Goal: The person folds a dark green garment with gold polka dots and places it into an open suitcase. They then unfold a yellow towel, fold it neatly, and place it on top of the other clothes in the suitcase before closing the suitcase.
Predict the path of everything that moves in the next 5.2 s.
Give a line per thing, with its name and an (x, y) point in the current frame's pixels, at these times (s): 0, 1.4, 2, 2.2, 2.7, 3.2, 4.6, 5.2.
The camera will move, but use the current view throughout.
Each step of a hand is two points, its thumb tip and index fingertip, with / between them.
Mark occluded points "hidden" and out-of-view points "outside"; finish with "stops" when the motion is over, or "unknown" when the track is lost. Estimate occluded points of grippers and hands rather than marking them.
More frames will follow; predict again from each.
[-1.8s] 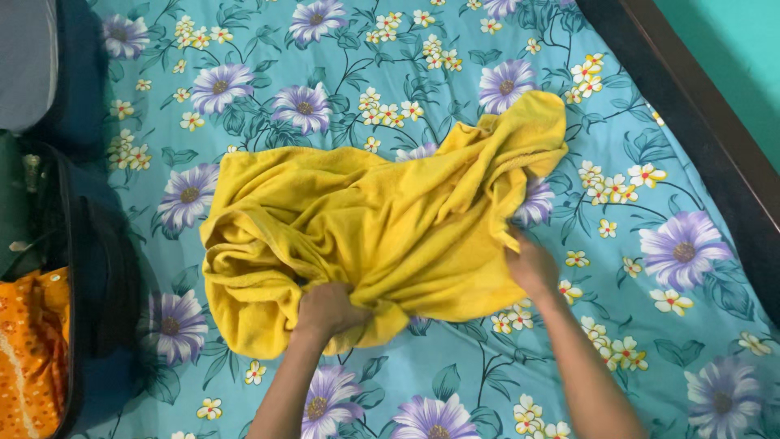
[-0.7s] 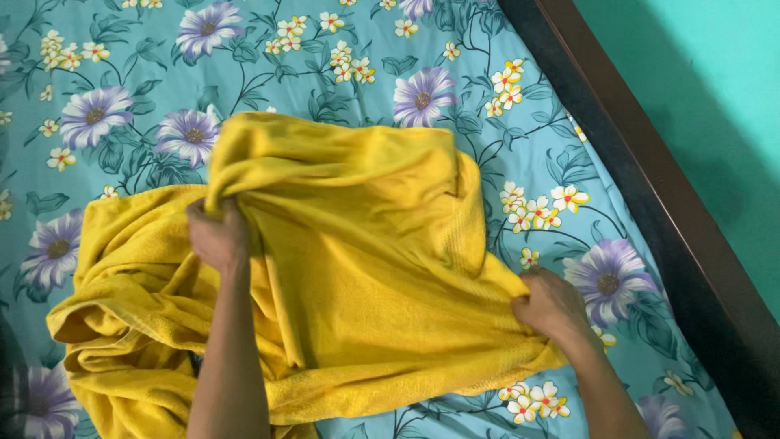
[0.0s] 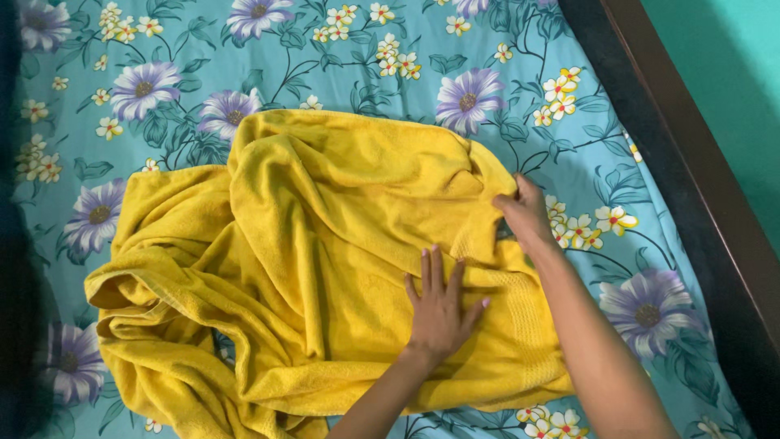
yellow towel: (323, 274) (338, 279) (324, 257) (331, 255) (365, 255) (382, 267) (355, 284) (285, 304)
left hand: (482, 300)/(456, 263) (352, 155)/(335, 151) (532, 341)/(511, 269) (555, 331)/(540, 302) (635, 331)/(623, 331) (361, 284)/(340, 261) (87, 318)/(118, 304) outside
right hand: (491, 202)/(492, 186) (495, 145)/(501, 138) (488, 165)/(517, 128) (475, 165)/(498, 126) (570, 143)/(563, 108) (422, 253)/(418, 215) (197, 394)/(188, 350) (192, 427)/(216, 421)

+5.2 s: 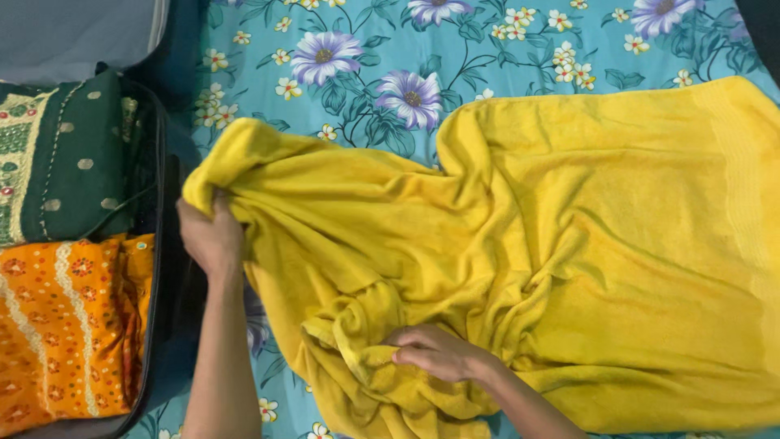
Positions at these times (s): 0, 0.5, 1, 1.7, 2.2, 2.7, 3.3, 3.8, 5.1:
yellow towel: (500, 268) (484, 248) (442, 248) (450, 235) (487, 245) (510, 250) (520, 246) (537, 249) (484, 271)
left hand: (221, 195)/(204, 193) (336, 167)/(312, 129) (287, 147)/(264, 136) (373, 260)/(354, 213) (449, 352)/(462, 313) (538, 397)/(544, 380) outside/(645, 410) outside/(666, 430) (314, 318)/(343, 316)
right hand: (396, 359)/(400, 364) (482, 147)/(476, 142) (461, 141)/(465, 137) (438, 247)/(445, 211) (474, 378)/(466, 339) (739, 394)/outside outside (744, 368)/outside (355, 404)/(349, 376)

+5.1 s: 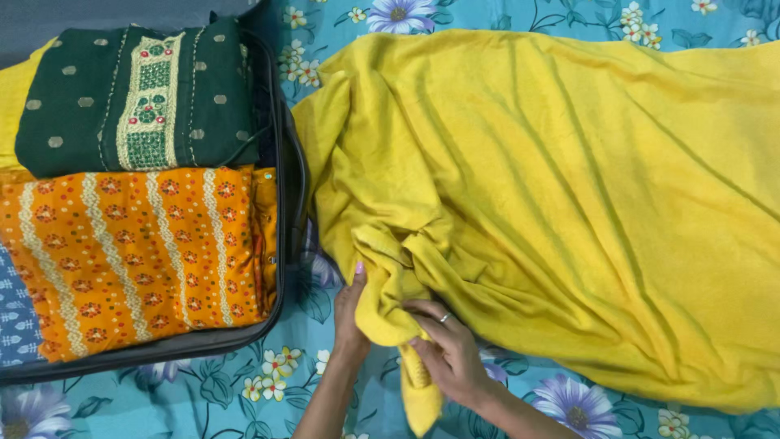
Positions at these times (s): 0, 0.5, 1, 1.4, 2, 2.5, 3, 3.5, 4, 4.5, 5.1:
yellow towel: (536, 213) (513, 214) (512, 210) (498, 216) (516, 208) (507, 198) (529, 197) (527, 199) (566, 211) (596, 202) (628, 197)
left hand: (357, 266)/(381, 267) (310, 266)/(289, 253) (288, 231)/(254, 190) (244, 211)/(219, 179) (417, 268)/(419, 223) (409, 253)/(409, 239) (371, 161)/(359, 149) (403, 185)/(390, 168) (455, 220)/(448, 201) (524, 259)/(528, 234) (648, 216)/(644, 207)
right hand: (412, 338)/(402, 313) (373, 346)/(368, 333) (359, 345)/(365, 337) (312, 392)/(299, 368) (437, 286)/(431, 284) (381, 162)/(387, 164) (478, 131)/(473, 142) (392, 149)/(408, 131) (528, 126)/(532, 113) (494, 144)/(501, 130) (625, 88)/(632, 61)

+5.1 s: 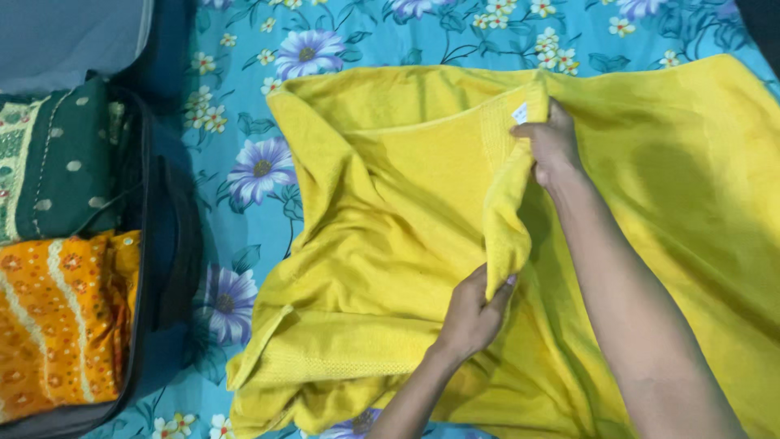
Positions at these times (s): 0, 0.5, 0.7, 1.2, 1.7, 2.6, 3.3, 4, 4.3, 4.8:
yellow towel: (512, 250) (515, 233) (514, 230) (504, 223) (539, 228) (551, 270) (535, 276) (529, 276) (482, 239) (424, 213)
left hand: (512, 280)/(515, 267) (644, 247)/(645, 229) (661, 255)/(666, 233) (702, 245)/(688, 204) (538, 282)/(540, 249) (375, 386)/(381, 344) (373, 297)/(330, 278) (355, 256)/(314, 249) (343, 252)/(325, 255) (304, 247)/(309, 252)
right hand: (514, 129)/(520, 101) (632, 106)/(633, 91) (664, 96)/(668, 86) (671, 116)/(695, 77) (545, 220)/(544, 201) (570, 345)/(565, 339) (555, 289)/(552, 271) (387, 236)/(398, 196) (340, 173)/(363, 144) (337, 117)/(343, 114)

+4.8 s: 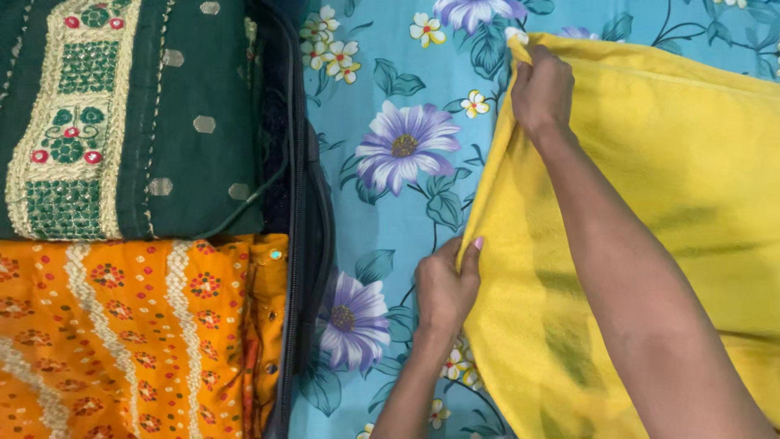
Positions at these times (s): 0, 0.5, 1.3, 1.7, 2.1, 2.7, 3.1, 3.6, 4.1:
yellow towel: (658, 232) (647, 235) (723, 370) outside (752, 423) (760, 433) (706, 387) (661, 371) (651, 352)
left hand: (475, 241)/(471, 245) (438, 236)/(437, 229) (457, 427)/(452, 408) outside outside outside outside outside outside
right hand: (522, 63)/(529, 60) (457, 67)/(471, 27) outside outside outside outside outside outside outside

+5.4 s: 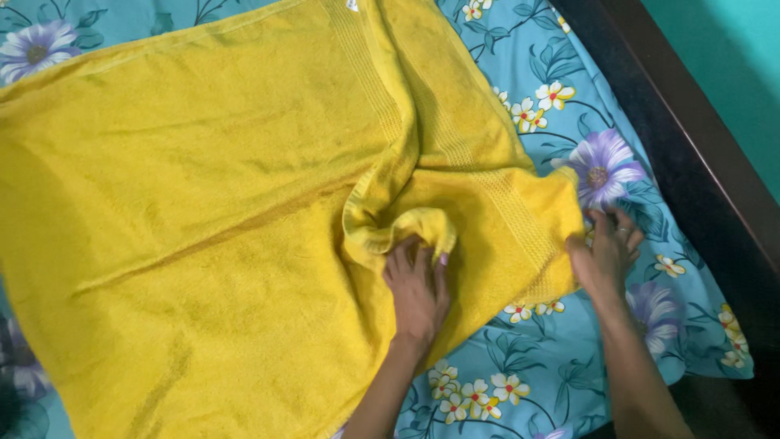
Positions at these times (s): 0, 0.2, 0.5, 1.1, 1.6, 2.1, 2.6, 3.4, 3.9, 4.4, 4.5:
yellow towel: (268, 213) (273, 206) (283, 212) (267, 228) (264, 229) (262, 216) (269, 208) (211, 209) (246, 215) (245, 203) (239, 198)
left hand: (444, 259)/(434, 247) (513, 291)/(512, 278) (537, 314)/(522, 307) (534, 337)/(532, 310) (532, 344)/(531, 327) (387, 236)/(367, 201) (381, 244)/(360, 213) (324, 210)/(289, 194) (335, 204)/(287, 191) stops
right hand: (570, 239)/(587, 212) (549, 255)/(556, 228) (588, 285)/(602, 259) (423, 204)/(435, 183) (484, 173)/(502, 173) (503, 195)/(512, 173) (388, 169)/(395, 132) (366, 105)/(377, 109) (373, 5)/outside (315, 35)/(312, 5) (307, 49)/(312, 13)

